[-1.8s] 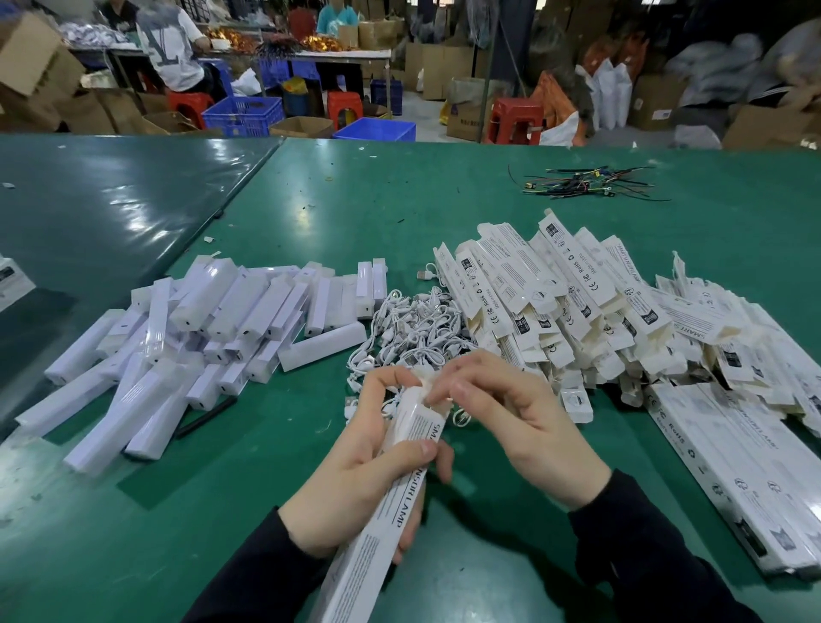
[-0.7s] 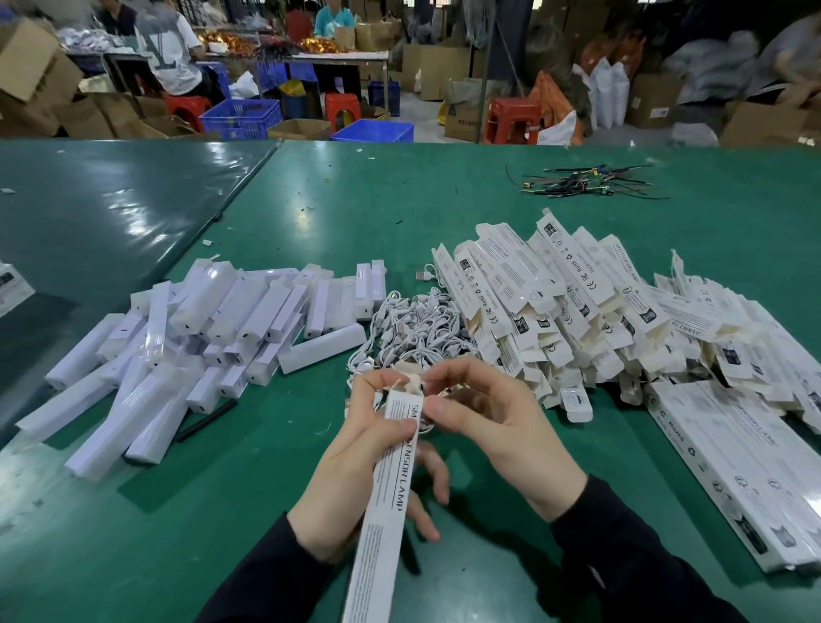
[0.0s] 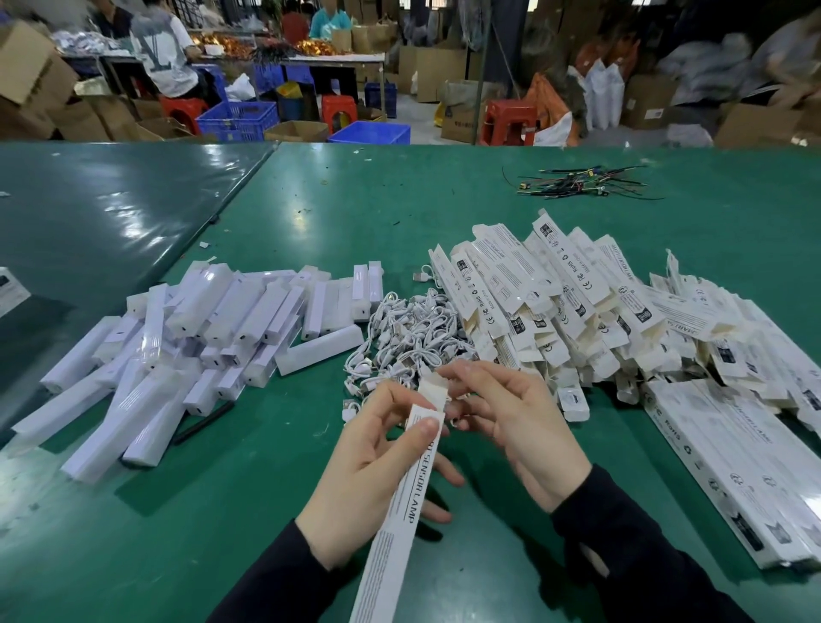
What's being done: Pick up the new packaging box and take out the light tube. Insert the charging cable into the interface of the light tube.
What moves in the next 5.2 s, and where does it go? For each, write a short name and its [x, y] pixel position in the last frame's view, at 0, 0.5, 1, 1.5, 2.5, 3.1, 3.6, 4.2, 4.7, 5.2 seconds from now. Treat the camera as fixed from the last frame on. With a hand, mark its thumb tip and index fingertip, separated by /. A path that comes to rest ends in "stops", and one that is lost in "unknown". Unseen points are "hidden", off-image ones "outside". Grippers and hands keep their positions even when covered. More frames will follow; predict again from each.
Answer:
white printed lamp box: [400, 514] [394, 510] [390, 505] [391, 504] [363, 485] [493, 527] [686, 472] [651, 421] [697, 472] [697, 472]
left hand: [442, 425]/[434, 423] [429, 420]/[400, 415] [430, 417]/[398, 411] [426, 419]/[403, 401] [383, 384]/[389, 364] unknown
right hand: [458, 367]/[432, 376] [433, 391]/[414, 395] [433, 387]/[405, 392] [432, 382]/[398, 400] [455, 379]/[416, 414] [556, 598]/[496, 527] [689, 523]/[694, 518] [615, 416]/[616, 402] [499, 360]/[514, 356] [477, 319]/[501, 312]

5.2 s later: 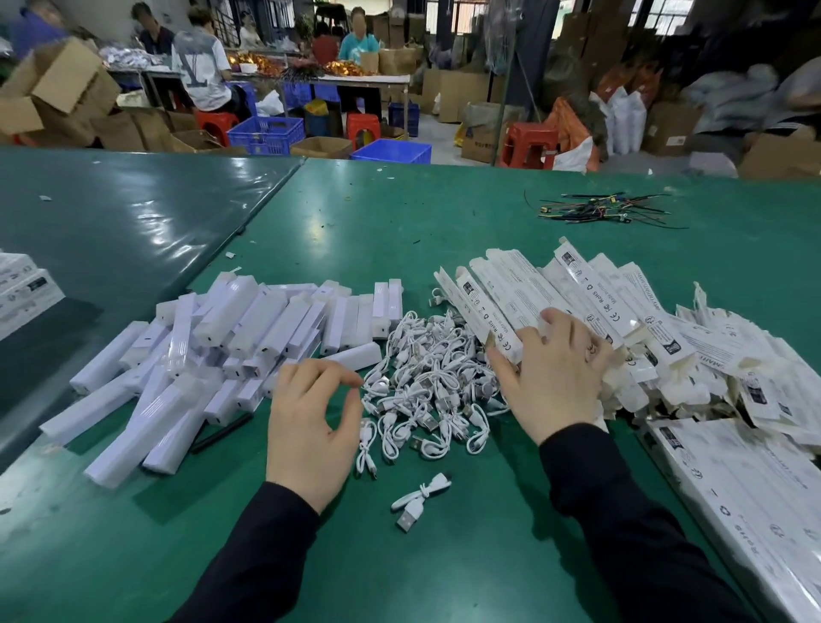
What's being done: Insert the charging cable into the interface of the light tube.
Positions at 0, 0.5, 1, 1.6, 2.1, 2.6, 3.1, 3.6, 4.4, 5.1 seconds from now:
white printed lamp box: [520, 302] [400, 361] [368, 426] [415, 433] [410, 498] [428, 495] [429, 499] [441, 515] [429, 521] [395, 396]
left hand: [348, 390]/[359, 389] [391, 383]/[388, 361] [396, 391]/[405, 393] [374, 375]/[409, 357] [464, 449]/[474, 406] [443, 440]/[483, 462] [449, 419]/[432, 352] [469, 446]/[463, 427] [463, 431]/[436, 420] [386, 436]/[387, 341]
right hand: [497, 343]/[520, 336] [465, 388]/[443, 406] [388, 481]/[386, 473] [424, 422]/[397, 476] [447, 410]/[446, 391] [448, 411]/[446, 375] [448, 424]/[441, 388] [482, 372]/[447, 389] [459, 415]/[434, 400] [444, 389]/[433, 373]

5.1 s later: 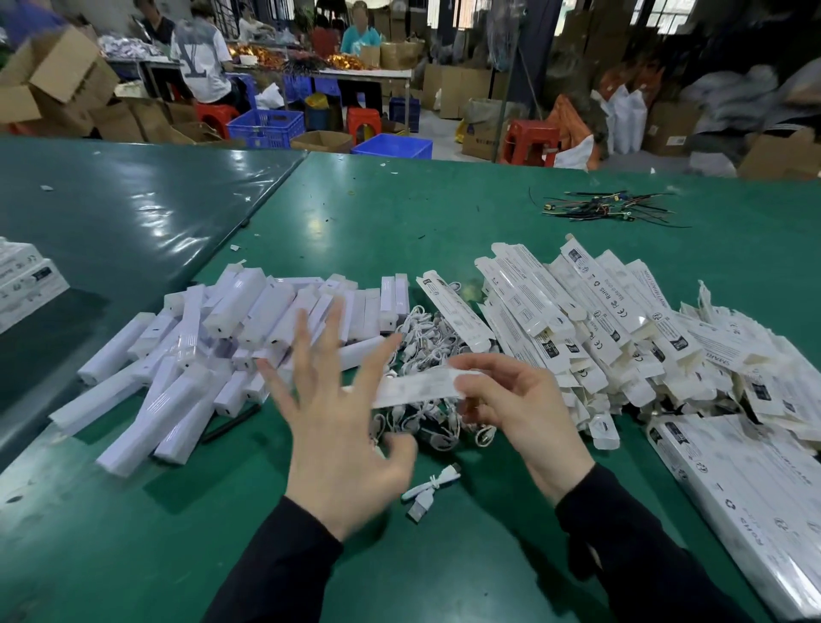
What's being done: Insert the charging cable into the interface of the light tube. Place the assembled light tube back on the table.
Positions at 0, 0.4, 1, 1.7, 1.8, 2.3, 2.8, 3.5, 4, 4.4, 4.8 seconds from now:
white printed lamp box: [408, 388] [308, 407] [308, 412] [372, 442] [372, 441] [386, 448] [383, 443] [408, 381] [391, 448] [395, 459] [389, 458]
white light tube: [351, 356] [345, 352] [443, 324] [496, 411] [495, 412] hidden hidden hidden hidden hidden hidden
coiled white USB cable: [430, 491] [430, 491] [430, 491] [430, 491] [430, 491] [430, 491] [430, 491] [430, 491] [440, 466] [451, 469] [443, 461]
left hand: [399, 428]/[401, 334] [350, 372]/[335, 376] [347, 402]/[332, 401] [417, 442]/[411, 421] [430, 441]/[415, 425] [434, 476]/[424, 430] [417, 467]/[426, 428] [425, 406]/[406, 396] [446, 473]/[424, 450] [457, 469]/[443, 444] [447, 456]/[418, 431]
right hand: [456, 382]/[445, 366] [371, 348]/[361, 342] [438, 305]/[427, 302] [519, 381]/[506, 382] [515, 382]/[505, 386] [478, 399]/[460, 398] [449, 455]/[441, 481] [516, 408]/[523, 372] [454, 456]/[446, 445] [424, 509]/[426, 409] [428, 490]/[432, 405]

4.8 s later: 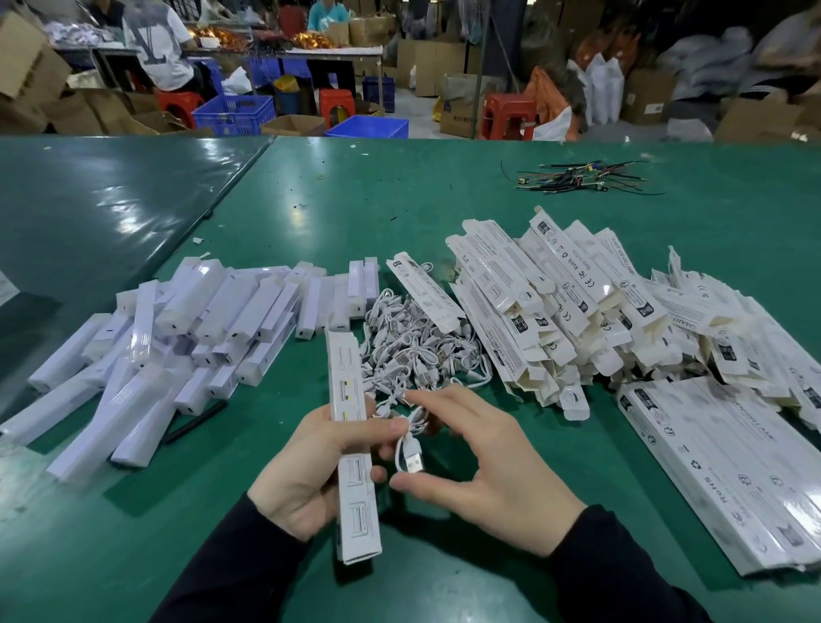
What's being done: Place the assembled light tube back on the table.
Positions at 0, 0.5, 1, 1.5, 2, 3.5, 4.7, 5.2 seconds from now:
white printed lamp box: [353, 447] [354, 448] [350, 444] [371, 475] [385, 496] [401, 500] [401, 509] [384, 507]
coiled white USB cable: [409, 446] [412, 438] [412, 420] [470, 361] [460, 377] hidden hidden hidden
left hand: [411, 440]/[383, 417] [410, 434]/[391, 419] [404, 426]/[376, 410] [416, 413]/[444, 421] [446, 488]/[468, 455] [438, 459]/[440, 380] unknown
right hand: [390, 477]/[396, 391] [385, 465]/[400, 391] [400, 438]/[405, 387] [476, 369]/[461, 350] [468, 380]/[445, 368] [453, 400]/[436, 386] [450, 405]/[425, 399] [435, 405]/[417, 396]

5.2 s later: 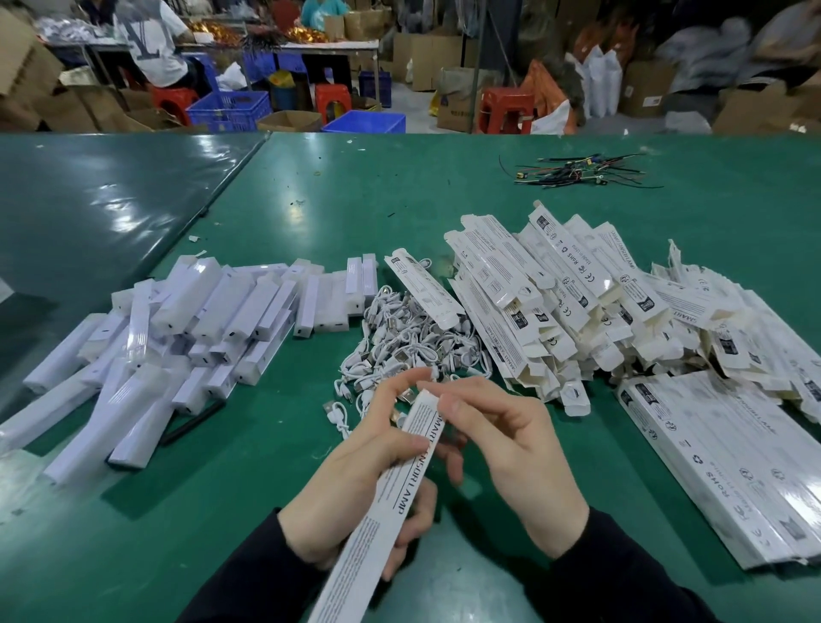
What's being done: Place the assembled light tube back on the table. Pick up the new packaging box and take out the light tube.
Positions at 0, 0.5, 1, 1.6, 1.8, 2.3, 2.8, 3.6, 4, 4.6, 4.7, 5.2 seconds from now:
white printed lamp box: [382, 507] [365, 474] [535, 414] [668, 461] [645, 465] [664, 473] stops
white printed lamp box: hidden hidden hidden hidden hidden hidden hidden [325, 350] [379, 403] [374, 440] [387, 444] [396, 451]
right hand: [434, 403]/[416, 394] [377, 469]/[394, 376] [548, 427]/[571, 370] [665, 507]/[697, 493] [648, 479]/[676, 487] [465, 365]/[459, 339] [520, 342]/[532, 331] [381, 442]/[389, 462] [386, 448]/[374, 430] [388, 431]/[347, 436] [381, 444]/[360, 444] [363, 480]/[368, 484]

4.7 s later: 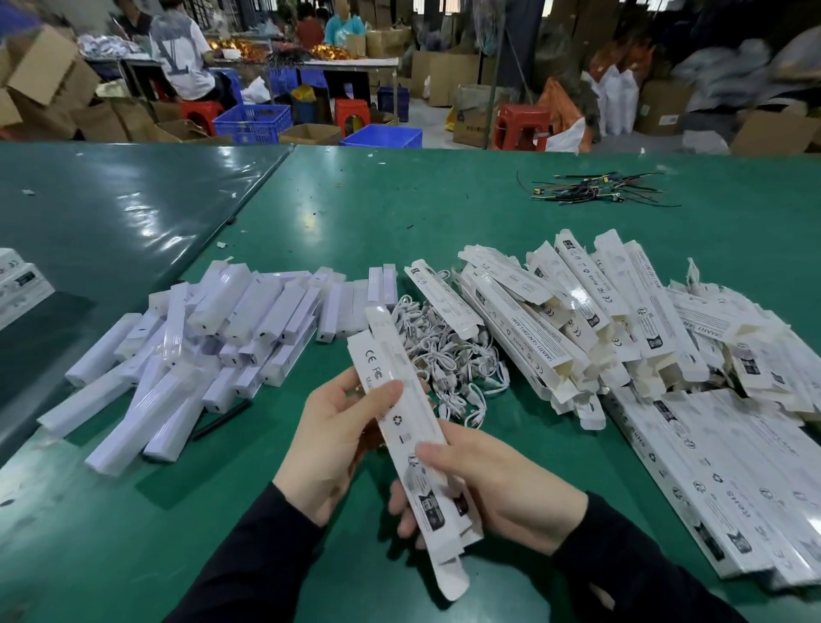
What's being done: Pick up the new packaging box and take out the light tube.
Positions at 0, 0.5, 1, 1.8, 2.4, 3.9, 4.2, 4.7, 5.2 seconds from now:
white printed lamp box: [410, 447] [420, 453] [420, 491] [458, 500] [460, 517] [398, 521] [377, 513] [385, 359] [364, 403]
left hand: [396, 388]/[404, 370] [418, 399]/[412, 370] [445, 423]/[417, 369] [441, 422]/[439, 376] [466, 461]/[479, 423] [435, 429]/[438, 394] [424, 419]/[428, 389] [411, 401]/[414, 360] [370, 365]/[380, 367]
right hand: [406, 445]/[385, 446] [388, 480]/[392, 485] [410, 474]/[420, 373] [436, 441]/[429, 379] [463, 375]/[429, 398] [456, 395]/[431, 398] [452, 393]/[424, 385] [454, 389]/[431, 410] [386, 454]/[399, 480]

